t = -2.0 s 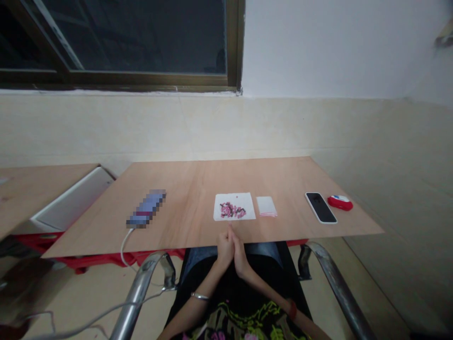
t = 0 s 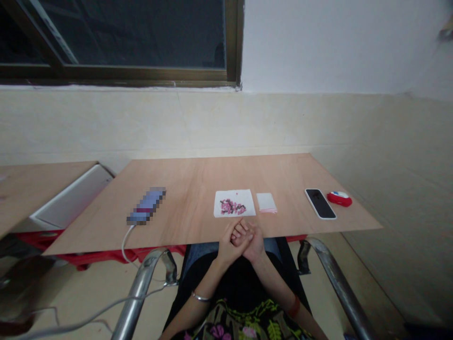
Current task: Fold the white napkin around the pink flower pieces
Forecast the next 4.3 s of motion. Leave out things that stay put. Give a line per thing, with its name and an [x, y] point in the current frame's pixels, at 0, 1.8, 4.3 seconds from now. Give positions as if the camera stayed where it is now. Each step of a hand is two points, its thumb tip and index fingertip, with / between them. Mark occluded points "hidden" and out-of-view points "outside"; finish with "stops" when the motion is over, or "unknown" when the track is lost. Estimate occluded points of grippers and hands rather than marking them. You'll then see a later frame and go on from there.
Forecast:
left hand: [249, 236]/[242, 219] [250, 233]/[245, 222] [244, 229]/[246, 217]
right hand: [247, 222]/[247, 230] [250, 221]/[252, 233] [244, 220]/[243, 220]

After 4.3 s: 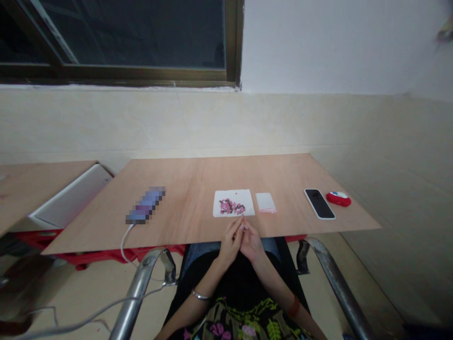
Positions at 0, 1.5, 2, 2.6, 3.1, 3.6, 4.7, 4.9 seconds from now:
small clear plastic zip bag: [265, 202] [265, 202] [265, 202] [265, 202] [265, 202] [264, 202] [239, 205] [232, 203]
left hand: [243, 228]/[245, 217] [243, 231]/[245, 220] [243, 230]/[245, 219] [243, 230]/[246, 218] [257, 218]/[262, 212] [263, 207]/[267, 205] [245, 212]/[244, 191] [240, 211]/[236, 195]
right hand: [243, 220]/[242, 220] [243, 220]/[242, 221] [243, 219]/[244, 222] [244, 219]/[242, 222] [271, 211]/[267, 203] [271, 205]/[270, 200] [243, 208]/[241, 201] [241, 197]/[238, 196]

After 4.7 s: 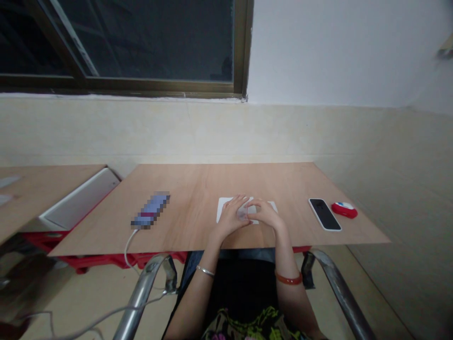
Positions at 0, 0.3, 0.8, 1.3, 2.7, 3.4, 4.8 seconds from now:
small clear plastic zip bag: [244, 212] [238, 210] [230, 205] stops
left hand: [250, 220]/[249, 198] [245, 219]/[241, 203] [231, 208]/[225, 196] [230, 211]/[224, 198] [236, 209]/[231, 199] [241, 212]/[238, 201] [239, 211]/[235, 200]
right hand: [248, 216]/[246, 208] [246, 205]/[243, 203] [243, 202]/[245, 200] [241, 196]/[242, 196] [249, 219]/[249, 217] [239, 202]/[237, 200] [245, 211]/[244, 213]

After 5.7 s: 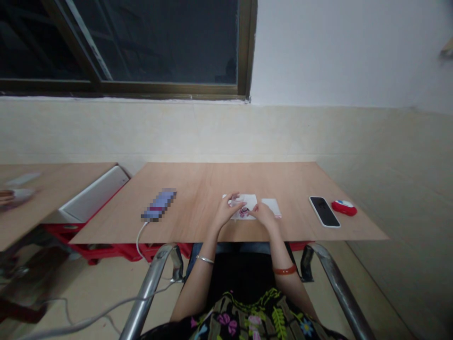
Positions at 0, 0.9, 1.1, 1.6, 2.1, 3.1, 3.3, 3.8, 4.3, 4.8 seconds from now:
small clear plastic zip bag: [235, 202] [229, 200] [230, 200] [227, 199] [227, 189] [227, 203] [228, 203] [225, 200] stops
left hand: [244, 204]/[240, 194] [236, 203]/[232, 192] [238, 205]/[234, 193] [235, 202]/[231, 192] [236, 192]/[232, 181] [234, 208]/[233, 196] [236, 208]/[235, 196] [234, 205]/[231, 193] stops
right hand: [249, 212]/[253, 213] [247, 205]/[246, 205] [247, 197]/[246, 196] [245, 196]/[244, 196] [243, 215]/[242, 216] [245, 195]/[245, 195] [239, 195]/[238, 196] [235, 207]/[235, 209] [230, 215]/[228, 215] [239, 200]/[238, 200]

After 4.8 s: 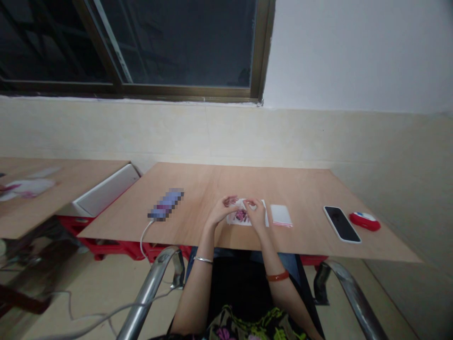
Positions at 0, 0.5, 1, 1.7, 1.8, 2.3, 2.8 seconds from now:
right hand: [247, 203]/[246, 203] [248, 200]/[244, 200] [240, 217]/[238, 217] [238, 218]/[238, 218] [239, 217]/[238, 217] [250, 198]/[250, 200] [242, 211]/[242, 196]

